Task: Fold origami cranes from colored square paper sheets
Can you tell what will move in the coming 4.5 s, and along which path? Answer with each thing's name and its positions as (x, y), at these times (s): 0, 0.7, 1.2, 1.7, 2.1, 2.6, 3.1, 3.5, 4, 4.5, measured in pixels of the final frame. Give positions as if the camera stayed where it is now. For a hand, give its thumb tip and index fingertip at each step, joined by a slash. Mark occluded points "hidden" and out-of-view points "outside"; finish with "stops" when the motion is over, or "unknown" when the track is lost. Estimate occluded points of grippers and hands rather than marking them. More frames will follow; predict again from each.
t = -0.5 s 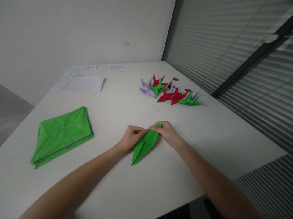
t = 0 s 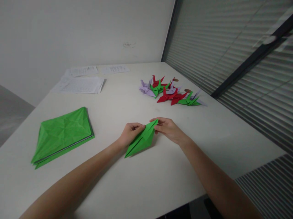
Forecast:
green folded origami paper: (143, 139) (142, 145) (141, 148) (136, 146) (134, 151) (134, 152) (134, 151) (134, 150) (137, 147) (141, 146)
left hand: (147, 126)/(146, 130) (152, 133)/(149, 133) (151, 136)/(149, 137) (150, 136)/(148, 138) (150, 142)/(148, 144) (149, 146)/(147, 146) (146, 147)/(146, 148) (149, 146)/(148, 147) (150, 139)/(150, 139) (152, 131)/(152, 136)
right hand: (153, 127)/(150, 122) (151, 126)/(149, 125) (155, 129)/(150, 124) (159, 132)/(157, 127) (157, 139)/(158, 138) (155, 140)/(156, 140) (154, 141)/(155, 140) (154, 139)/(154, 134) (151, 130)/(149, 127) (151, 127)/(151, 129)

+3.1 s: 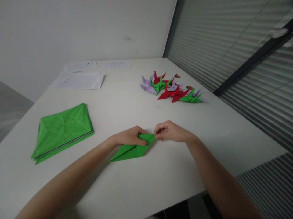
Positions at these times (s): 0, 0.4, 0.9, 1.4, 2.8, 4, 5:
green folded origami paper: (134, 148) (135, 147) (137, 144) (141, 143) (144, 146) stops
left hand: (147, 144)/(146, 145) (149, 143)/(148, 144) (151, 136)/(151, 136) (153, 128)/(152, 133) (154, 130)/(151, 135) (154, 129)/(152, 134) (154, 131)/(151, 137)
right hand: (154, 139)/(155, 137) (155, 136)/(155, 131) (151, 127)/(150, 124) (152, 124)/(152, 126) (150, 124)/(150, 123) (149, 124)/(149, 125) (151, 121)/(150, 122)

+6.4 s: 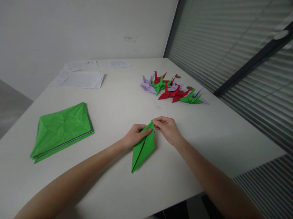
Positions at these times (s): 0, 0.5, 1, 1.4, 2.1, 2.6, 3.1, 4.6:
left hand: (154, 130)/(151, 136) (154, 130)/(151, 136) (154, 130)/(151, 136) (154, 129)/(152, 134) (153, 127)/(152, 134) (152, 126)/(153, 134) (152, 127)/(153, 135) (150, 124)/(148, 126)
right hand: (152, 121)/(152, 122) (151, 121)/(151, 121) (151, 121)/(151, 121) (151, 122)/(152, 122) (150, 122)/(151, 123) (152, 121)/(151, 122) (151, 121)/(153, 123) (149, 126)/(151, 128)

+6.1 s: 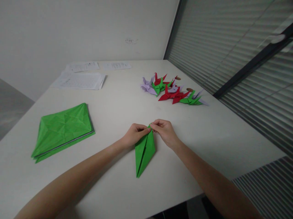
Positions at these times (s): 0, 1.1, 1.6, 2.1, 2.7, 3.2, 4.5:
green folded origami paper: (145, 150) (146, 144) (146, 138) (142, 136) (146, 133) (146, 129) (146, 128)
left hand: (154, 129)/(151, 136) (152, 126)/(150, 129) (147, 121)/(145, 123) (142, 117)/(141, 121) (146, 131)/(147, 129) (148, 137)/(148, 123) (153, 138)/(149, 126)
right hand: (149, 125)/(151, 127) (149, 122)/(150, 125) (147, 126)/(148, 129) (145, 129)/(147, 130) (150, 129)/(147, 127) (150, 130)/(148, 124) (152, 127)/(150, 124)

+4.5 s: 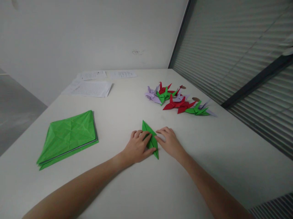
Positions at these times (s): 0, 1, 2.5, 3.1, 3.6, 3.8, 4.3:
green folded origami paper: (150, 139) (146, 129) (148, 141) (149, 140) (150, 141) (151, 142) (151, 147)
left hand: (156, 150)/(153, 136) (140, 128)/(140, 117) (144, 156)/(146, 145) (145, 147)/(150, 136) (144, 141)/(148, 140) (141, 141)/(149, 138) (143, 141)/(148, 136)
right hand: (155, 137)/(154, 134) (158, 133)/(159, 122) (158, 147)/(156, 148) (159, 139)/(159, 142) (154, 145)/(151, 140) (158, 143)/(155, 142) (153, 141)/(152, 139)

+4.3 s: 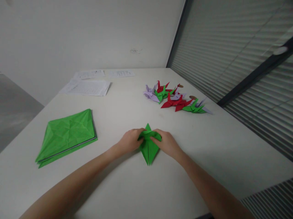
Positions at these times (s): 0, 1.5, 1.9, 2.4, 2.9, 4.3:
green folded origami paper: (149, 144) (143, 132) (140, 133) stops
left hand: (141, 138)/(147, 134) (143, 142)/(143, 142) (143, 141)/(143, 143) (144, 139)/(142, 141) (146, 138)/(142, 140) (145, 138)/(142, 138)
right hand: (152, 138)/(150, 136) (155, 142)/(153, 142) (155, 141)/(153, 142) (156, 139)/(155, 139) (153, 139)/(153, 139) (154, 137)/(156, 138)

